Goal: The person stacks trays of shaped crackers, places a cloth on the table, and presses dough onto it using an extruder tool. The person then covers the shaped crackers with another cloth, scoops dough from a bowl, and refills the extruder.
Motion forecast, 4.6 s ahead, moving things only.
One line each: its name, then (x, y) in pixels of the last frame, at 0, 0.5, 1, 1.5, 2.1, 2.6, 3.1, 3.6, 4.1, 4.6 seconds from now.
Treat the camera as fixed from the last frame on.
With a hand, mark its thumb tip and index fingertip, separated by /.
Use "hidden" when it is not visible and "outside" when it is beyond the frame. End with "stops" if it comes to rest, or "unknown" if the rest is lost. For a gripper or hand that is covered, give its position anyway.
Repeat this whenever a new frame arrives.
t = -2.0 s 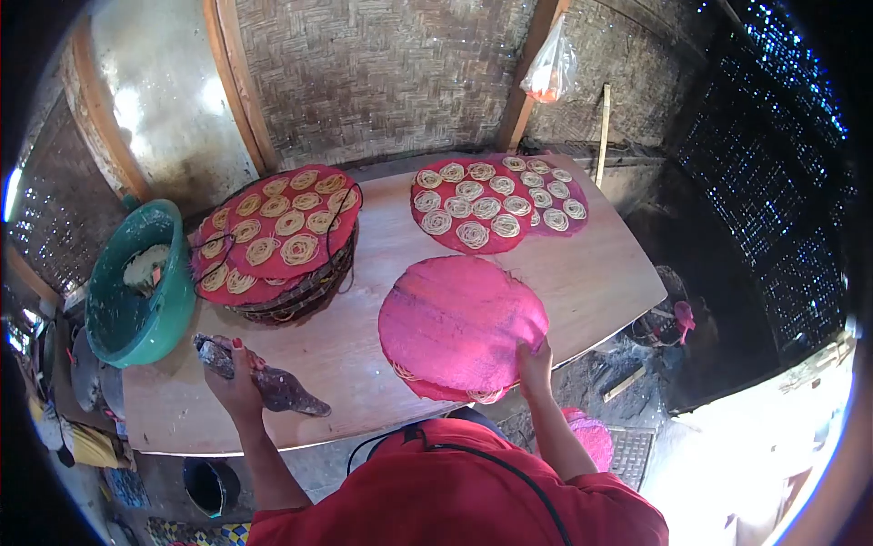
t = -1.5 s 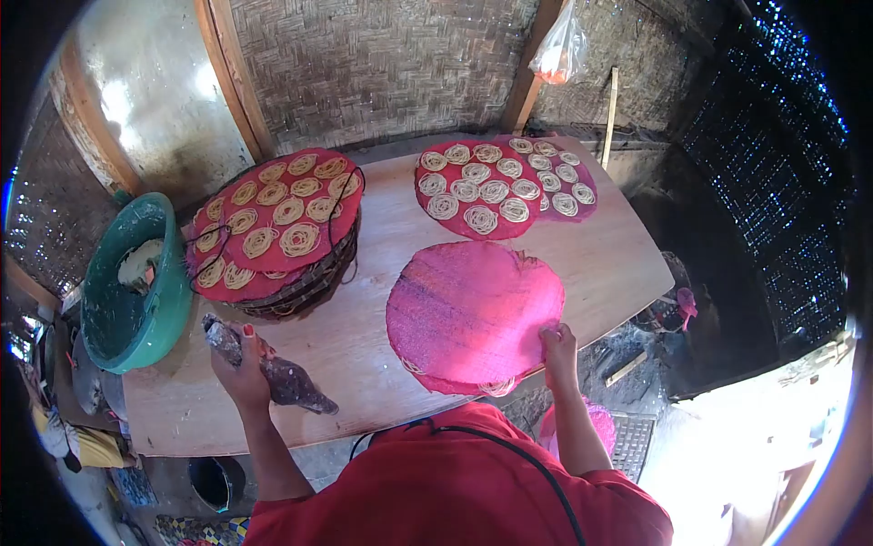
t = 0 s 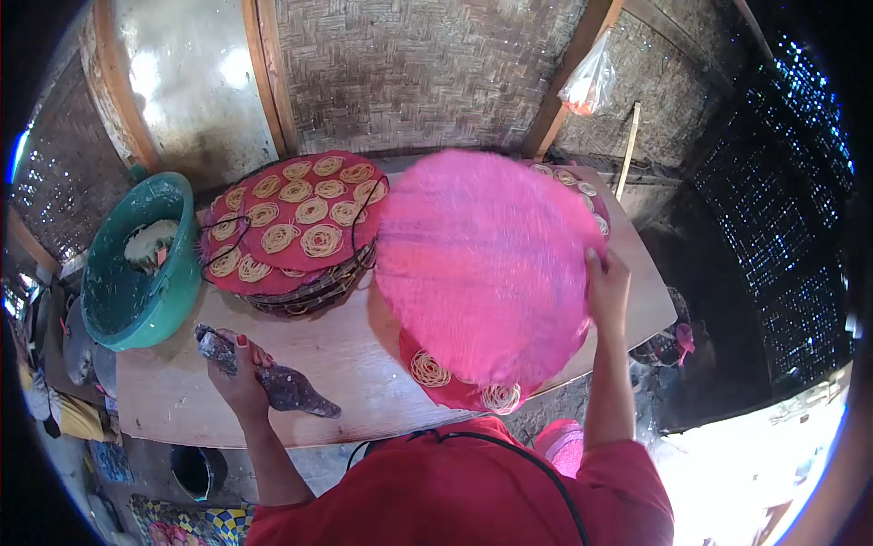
round pink mesh cloth: (487, 266) (477, 336) (478, 325) stops
extruder barrel with two long handles: (256, 378) (268, 374) (293, 376) (399, 390) (445, 391) (384, 337) (281, 321) (160, 408) (148, 422) (171, 419)
extruder plunger with white piston and dark handle: (273, 378) (286, 374) (312, 375) (412, 370) (530, 376) (540, 315) (435, 296) (134, 404) stops
left hand: (240, 332)/(236, 335) (257, 322)/(251, 325) (270, 329)/(268, 331) (438, 392)/(444, 358) (491, 383)/(494, 369) (407, 339)/(409, 321) (324, 337)/(320, 303) (186, 390)/(171, 382) (164, 395)/(153, 390) (191, 398)/(172, 388)
right hand: (590, 248)/(590, 252) (555, 331)/(555, 333) (505, 352)/(522, 322) (511, 383)/(509, 364) (472, 398)/(440, 364) (552, 205)/(560, 186) (547, 286)/(526, 280) (677, 531)/(694, 503) (669, 537)/(679, 512) (695, 541)/(704, 520)

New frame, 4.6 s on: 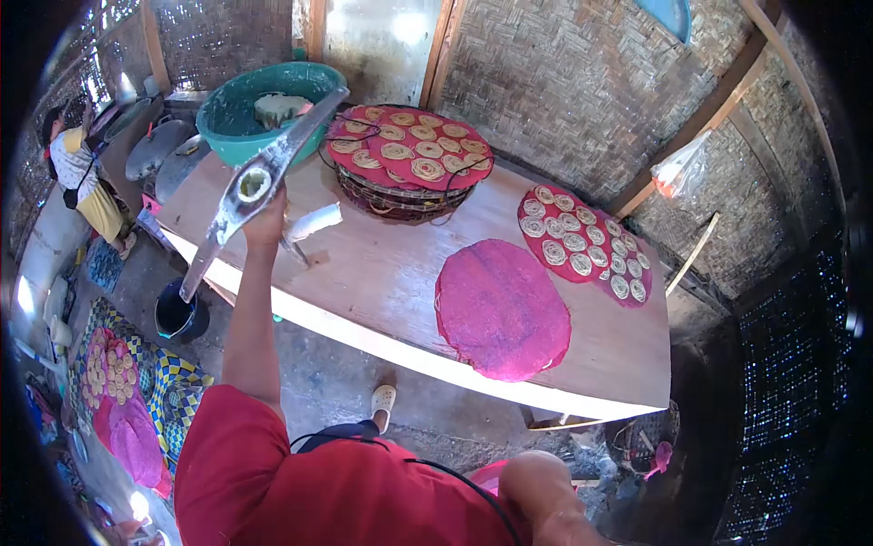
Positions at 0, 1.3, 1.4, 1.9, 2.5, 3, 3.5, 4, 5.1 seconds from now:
extruder barrel with two long handles: (254, 184) (148, 179) (143, 176) (141, 173) (145, 193) (203, 183) (315, 205) (418, 282) (376, 215)
narrow dough spatula: hidden (287, 130) (280, 127) (270, 104) (294, 103) (279, 106) (352, 195) (472, 338) (411, 277)
scoop of pale dough: hidden hidden hidden hidden (273, 107) (231, 134) (321, 194) (451, 337) (388, 213)
left hand: (285, 180)/(274, 166) (165, 165)/(150, 163) (162, 161)/(155, 161) (157, 160)/(149, 159) (154, 165)/(147, 162) (197, 176)/(192, 167) (317, 208)/(310, 180) (423, 279)/(421, 253) (386, 227)/(384, 198)
right hand: (631, 504)/(649, 468) (298, 119)/(304, 118) (295, 114)/(299, 115) (278, 99)/(272, 94) (304, 90)/(305, 94) (289, 69)/(291, 80) (386, 203)/(370, 181) (525, 400)/(523, 363) (430, 341)/(436, 301)

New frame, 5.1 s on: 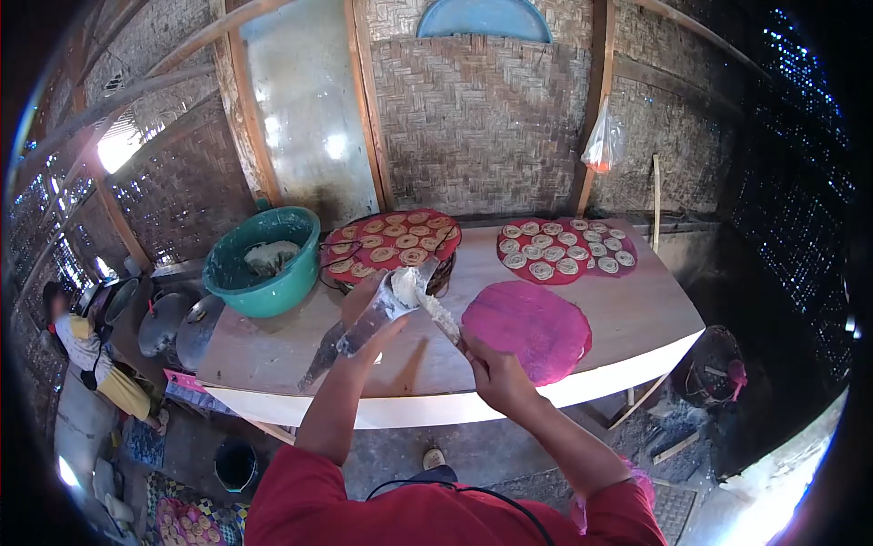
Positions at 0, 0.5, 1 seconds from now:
extruder barrel with two long handles: (400, 292) (435, 324) (409, 282)
narrow dough spatula: (442, 319) (460, 327) (412, 231)
scoop of pale dough: (408, 285) (444, 324) (416, 264)
left hand: (410, 297)/(400, 279) (421, 309)/(417, 294) (415, 280)/(407, 265)
right hand: (475, 353)/(465, 325) (497, 342)/(477, 319) (460, 289)/(448, 250)

